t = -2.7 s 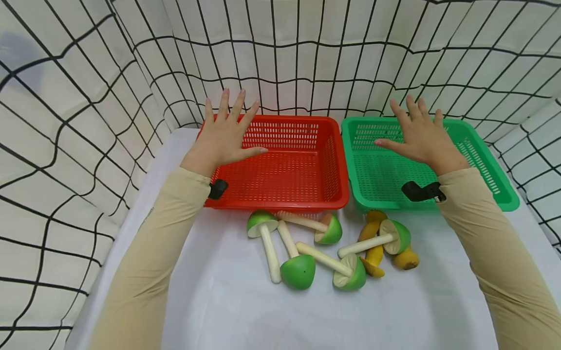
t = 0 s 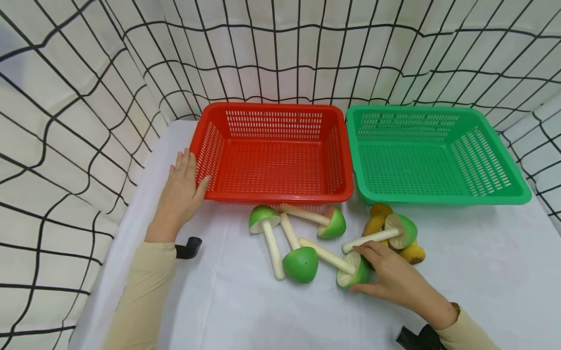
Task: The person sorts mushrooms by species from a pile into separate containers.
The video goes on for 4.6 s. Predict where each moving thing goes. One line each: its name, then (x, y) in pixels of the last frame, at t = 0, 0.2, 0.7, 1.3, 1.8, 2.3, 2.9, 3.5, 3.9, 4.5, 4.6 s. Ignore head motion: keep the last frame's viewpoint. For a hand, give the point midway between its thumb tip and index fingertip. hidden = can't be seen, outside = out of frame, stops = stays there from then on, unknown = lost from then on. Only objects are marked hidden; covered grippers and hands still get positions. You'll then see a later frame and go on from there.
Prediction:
green-capped toy mushroom with white stem: (343, 265) (343, 264) (345, 257) (351, 241) (348, 216) (334, 188) (310, 173) (291, 166) (287, 166) (289, 175) (291, 177)
right hand: (341, 269) (340, 267) (343, 258) (354, 244) (350, 220) (338, 191) (311, 176) (292, 169) (286, 168) (284, 173) (284, 174)

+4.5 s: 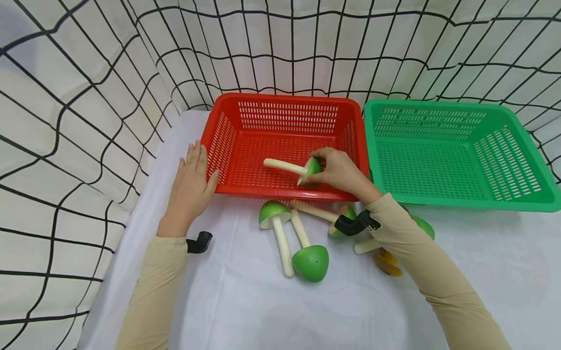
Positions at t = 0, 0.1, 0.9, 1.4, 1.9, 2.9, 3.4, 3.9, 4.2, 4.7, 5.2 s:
right hand: (296, 169) (296, 170) (304, 167) (313, 177) (319, 201) (319, 248) (311, 259) (308, 261) stops

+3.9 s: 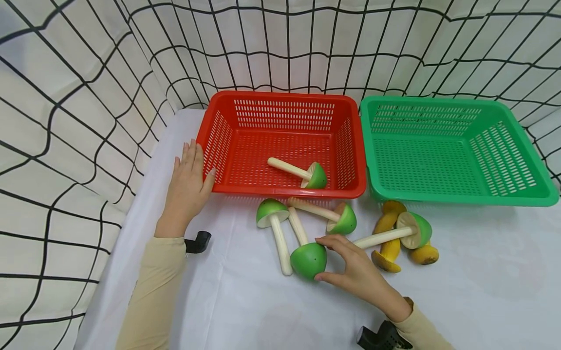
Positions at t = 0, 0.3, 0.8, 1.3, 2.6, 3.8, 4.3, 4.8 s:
green-capped toy mushroom with white stem: (306, 250) (306, 250) (307, 252) (309, 251) (316, 251) (319, 255) (319, 250) (313, 239)
right hand: (306, 259) (304, 260) (303, 262) (305, 261) (315, 262) (318, 267) (318, 262) (313, 250)

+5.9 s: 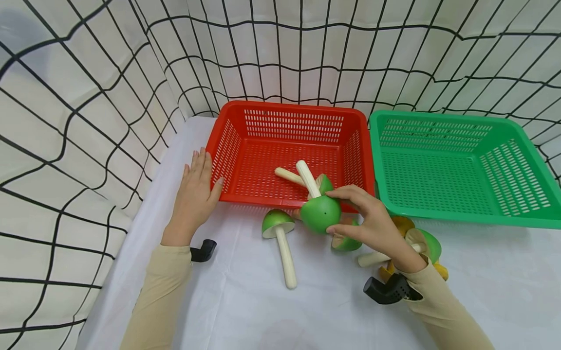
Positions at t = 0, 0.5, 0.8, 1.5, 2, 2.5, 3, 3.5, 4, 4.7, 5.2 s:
green-capped toy mushroom with white stem: (317, 202) (315, 197) (313, 189) (311, 173) (312, 174) (302, 181) stops
right hand: (317, 215) (310, 207) (309, 199) (302, 178) (300, 178) (309, 183) (321, 192) (330, 203) (339, 217) (348, 234) (344, 235)

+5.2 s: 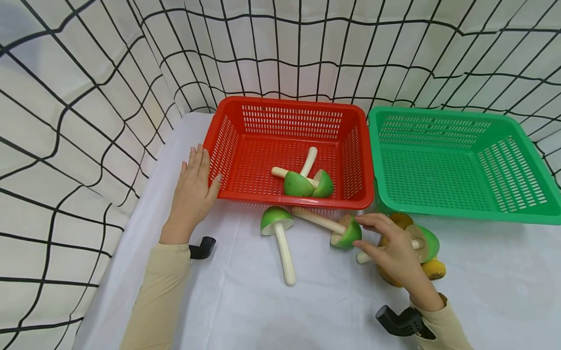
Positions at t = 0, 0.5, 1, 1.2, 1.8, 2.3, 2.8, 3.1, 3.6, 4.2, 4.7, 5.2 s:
green-capped toy mushroom with slightly curved white stem: (335, 227) (335, 227) (337, 224) (337, 223) (337, 223) (337, 225) (339, 231) (342, 235) (341, 233) (339, 221) (335, 207) (334, 200)
right hand: (343, 233) (340, 231) (339, 230) (338, 229) (337, 227) (337, 229) (338, 235) (342, 238) (342, 237) (339, 226) (339, 214) (337, 207)

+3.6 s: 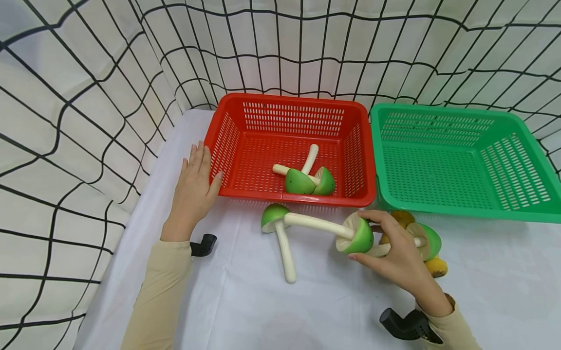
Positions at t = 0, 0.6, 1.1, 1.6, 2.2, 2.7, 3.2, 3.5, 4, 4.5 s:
green-capped toy mushroom with slightly curved white stem: (343, 231) (341, 219) (337, 205) (336, 199) (336, 193) (335, 185) (332, 182) (331, 180) (330, 176) (326, 173)
right hand: (343, 235) (340, 224) (340, 212) (339, 205) (340, 198) (339, 191) (336, 186) (334, 184) (332, 179) (327, 176)

